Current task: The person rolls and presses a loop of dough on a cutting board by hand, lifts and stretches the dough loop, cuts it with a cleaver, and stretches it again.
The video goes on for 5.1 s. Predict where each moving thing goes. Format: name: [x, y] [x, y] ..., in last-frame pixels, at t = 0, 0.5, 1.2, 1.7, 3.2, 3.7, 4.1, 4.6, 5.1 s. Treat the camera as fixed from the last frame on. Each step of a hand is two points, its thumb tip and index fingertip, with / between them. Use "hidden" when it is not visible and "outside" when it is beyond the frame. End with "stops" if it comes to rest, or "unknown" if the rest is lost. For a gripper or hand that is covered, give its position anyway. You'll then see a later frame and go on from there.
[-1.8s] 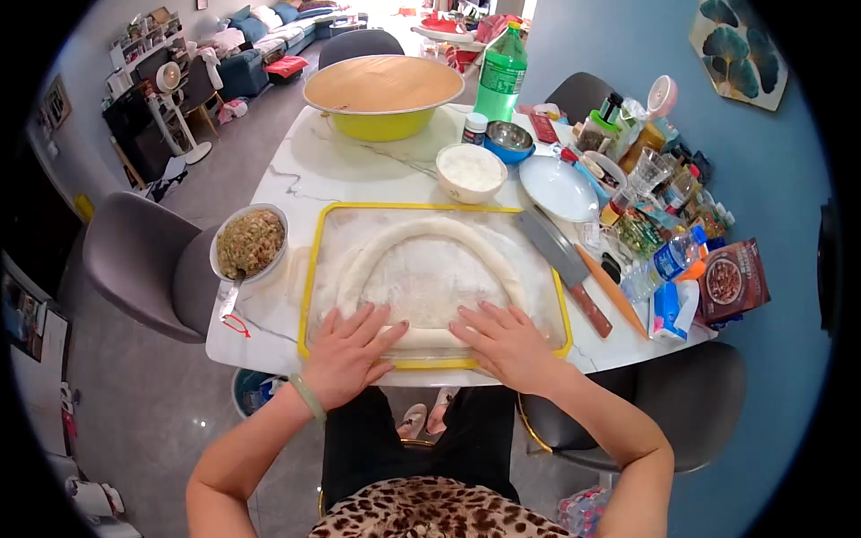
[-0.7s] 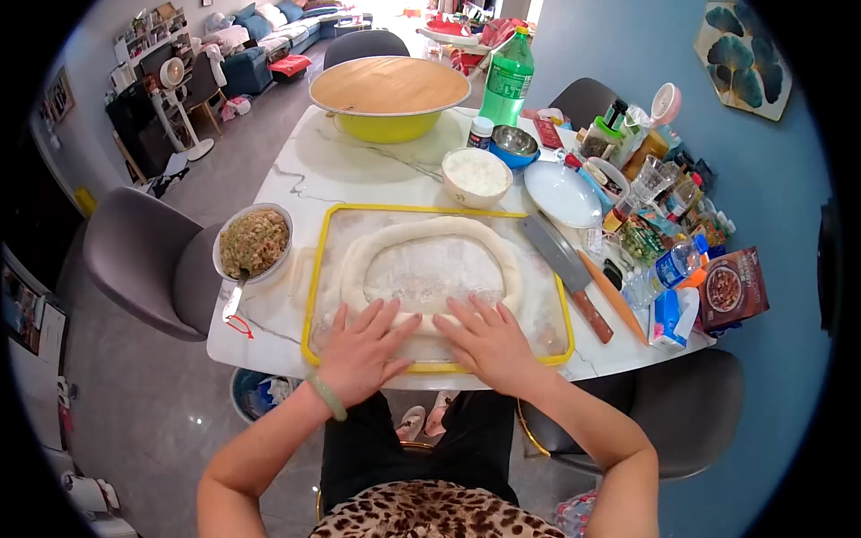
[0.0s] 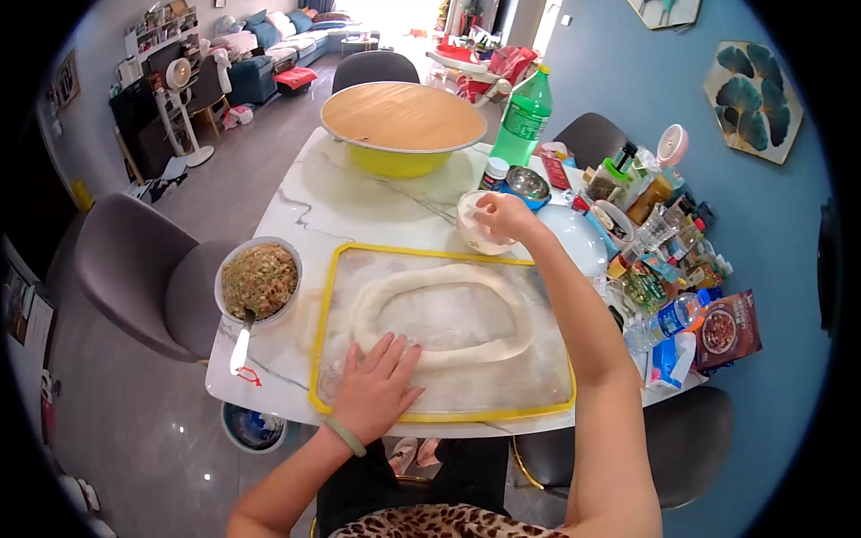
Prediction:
long white dough rope: [444, 274] [426, 280] [430, 281] [436, 275] [444, 285] [450, 284] [458, 281] stops
left hand: [404, 370]/[404, 329] [377, 344]/[366, 298] [375, 347]/[370, 303] [378, 348]/[373, 304] [359, 330]/[349, 288] [411, 330]/[414, 290] [434, 379]/[430, 336] [405, 380]/[417, 343] [431, 351]/[432, 330]
right hand: [463, 196]/[465, 190] [438, 245]/[430, 240] [446, 300]/[434, 290] [471, 207]/[468, 197] [489, 325]/[480, 318] [447, 311]/[433, 288] [437, 373]/[436, 345] [460, 376]/[448, 350] [470, 297]/[468, 289]

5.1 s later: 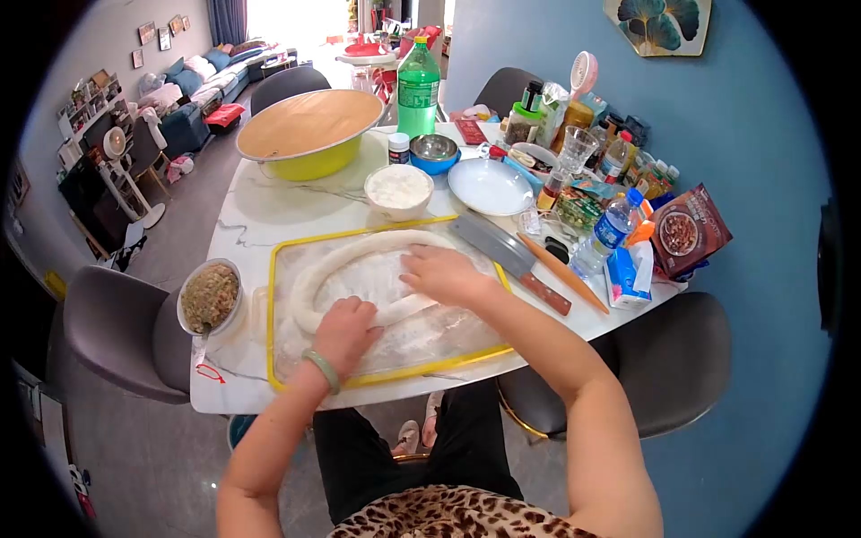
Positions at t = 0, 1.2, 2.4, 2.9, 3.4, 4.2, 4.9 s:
long white dough rope: [377, 242] [381, 251] [374, 264] [384, 256] [385, 249] [375, 247] [372, 274]
left hand: [367, 313]/[361, 293] [378, 305]/[367, 269] [350, 334]/[351, 314] [375, 296]/[358, 264] [373, 303]/[357, 265] [360, 356]/[351, 306] [337, 347]/[339, 318]
right hand: [392, 255]/[391, 250] [374, 278]/[373, 263] [444, 267]/[449, 261] [370, 269]/[367, 260] [372, 274]/[367, 254] [393, 321]/[379, 297] [427, 302]/[430, 298]

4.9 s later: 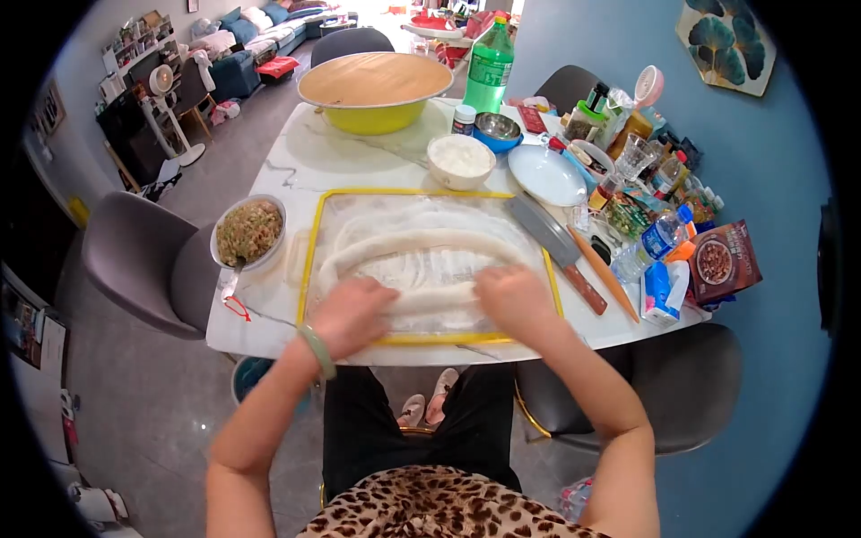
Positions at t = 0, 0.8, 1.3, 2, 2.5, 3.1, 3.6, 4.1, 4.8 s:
long white dough rope: [422, 238] [437, 218] [436, 216] [417, 224] [407, 233] [421, 212] [424, 209] [420, 231] [423, 214]
left hand: [373, 306]/[381, 276] [423, 264]/[407, 220] [416, 275]/[401, 229] [398, 291]/[401, 271] [434, 286]/[411, 247] [417, 256]/[400, 218] [415, 267]/[402, 225] [360, 294]/[360, 272] [432, 316]/[421, 264]
right hand: [471, 276]/[474, 273] [422, 237]/[423, 217] [423, 236]/[423, 213] [450, 230]/[447, 216] [417, 241]/[412, 224] [428, 233]/[423, 212] [421, 241]/[413, 217] [501, 246]/[501, 246] [447, 290]/[437, 262]

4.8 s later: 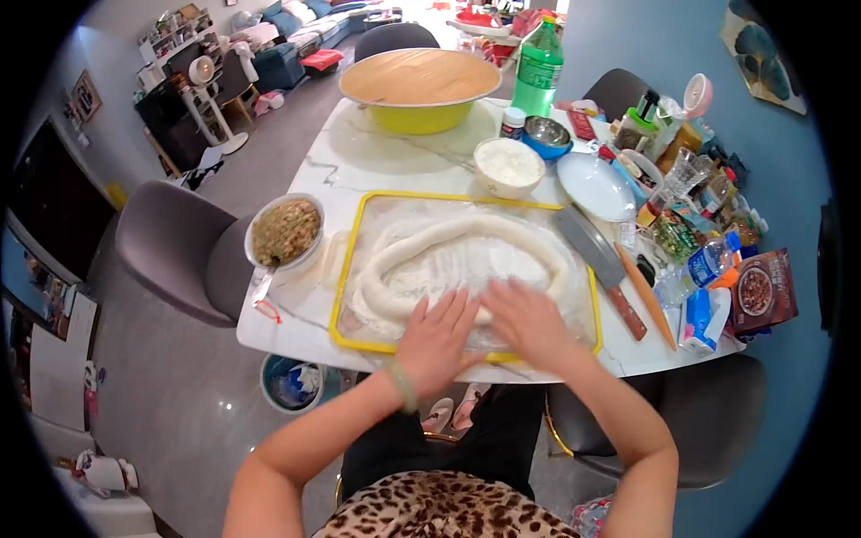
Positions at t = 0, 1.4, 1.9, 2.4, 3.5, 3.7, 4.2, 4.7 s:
long white dough rope: [465, 225] [465, 230] [463, 228] [470, 220] [485, 224] [488, 250] [488, 45] [479, 246]
left hand: [466, 331]/[459, 277] [423, 317]/[430, 299] [471, 276]/[453, 235] [466, 273]/[447, 229] [475, 282]/[459, 278] [453, 260]/[442, 241] [421, 18]/[418, 14] [411, 204]/[413, 189]
right hand: [484, 304]/[476, 275] [517, 245]/[514, 237] [464, 230]/[459, 215] [463, 238]/[460, 215] [527, 270]/[527, 248] [524, 247]/[520, 227] [526, 64]/[526, 59] [551, 151]/[550, 140]

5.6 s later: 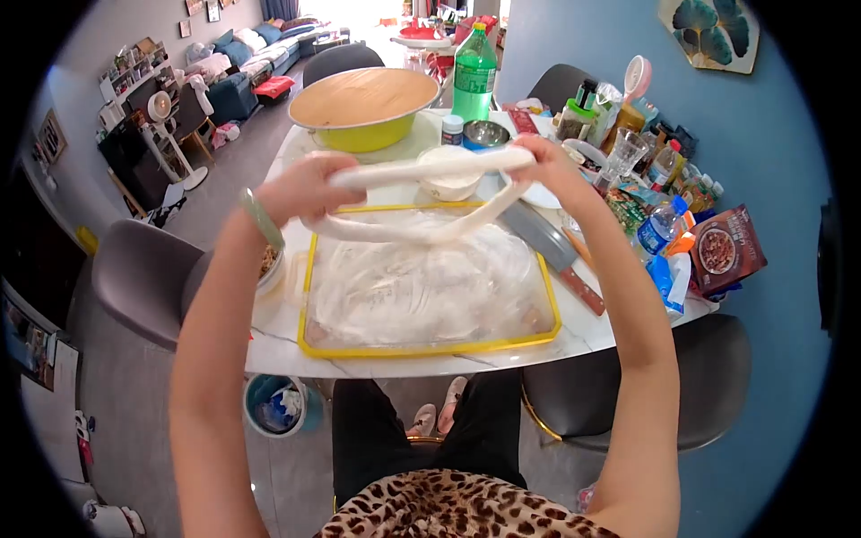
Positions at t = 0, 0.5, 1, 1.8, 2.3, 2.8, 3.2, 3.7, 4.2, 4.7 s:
long white dough rope: [420, 231] [425, 241] [432, 243] [401, 247] [395, 250] [424, 243] [434, 239] [429, 244] [431, 242] [402, 251]
cleaver with wooden handle: [546, 245] [546, 245] [543, 244] [439, 302] [428, 308] [558, 224] [561, 246] [542, 242] stops
left hand: [354, 179]/[347, 174] [379, 315]/[380, 292] [418, 294]/[412, 282] [415, 296]/[409, 280] [417, 297]/[411, 283] [411, 299]/[407, 280] [411, 302]/[409, 283] [404, 303]/[401, 285] [305, 217]/[327, 214] outside
right hand: [496, 151]/[490, 138] [510, 255]/[493, 246] [567, 259]/[568, 251] [480, 318]/[490, 313] [470, 326]/[482, 319] [581, 250]/[581, 220] [572, 260]/[571, 240] [528, 261]/[526, 252] [442, 284]/[441, 262] [534, 88]/[515, 98]

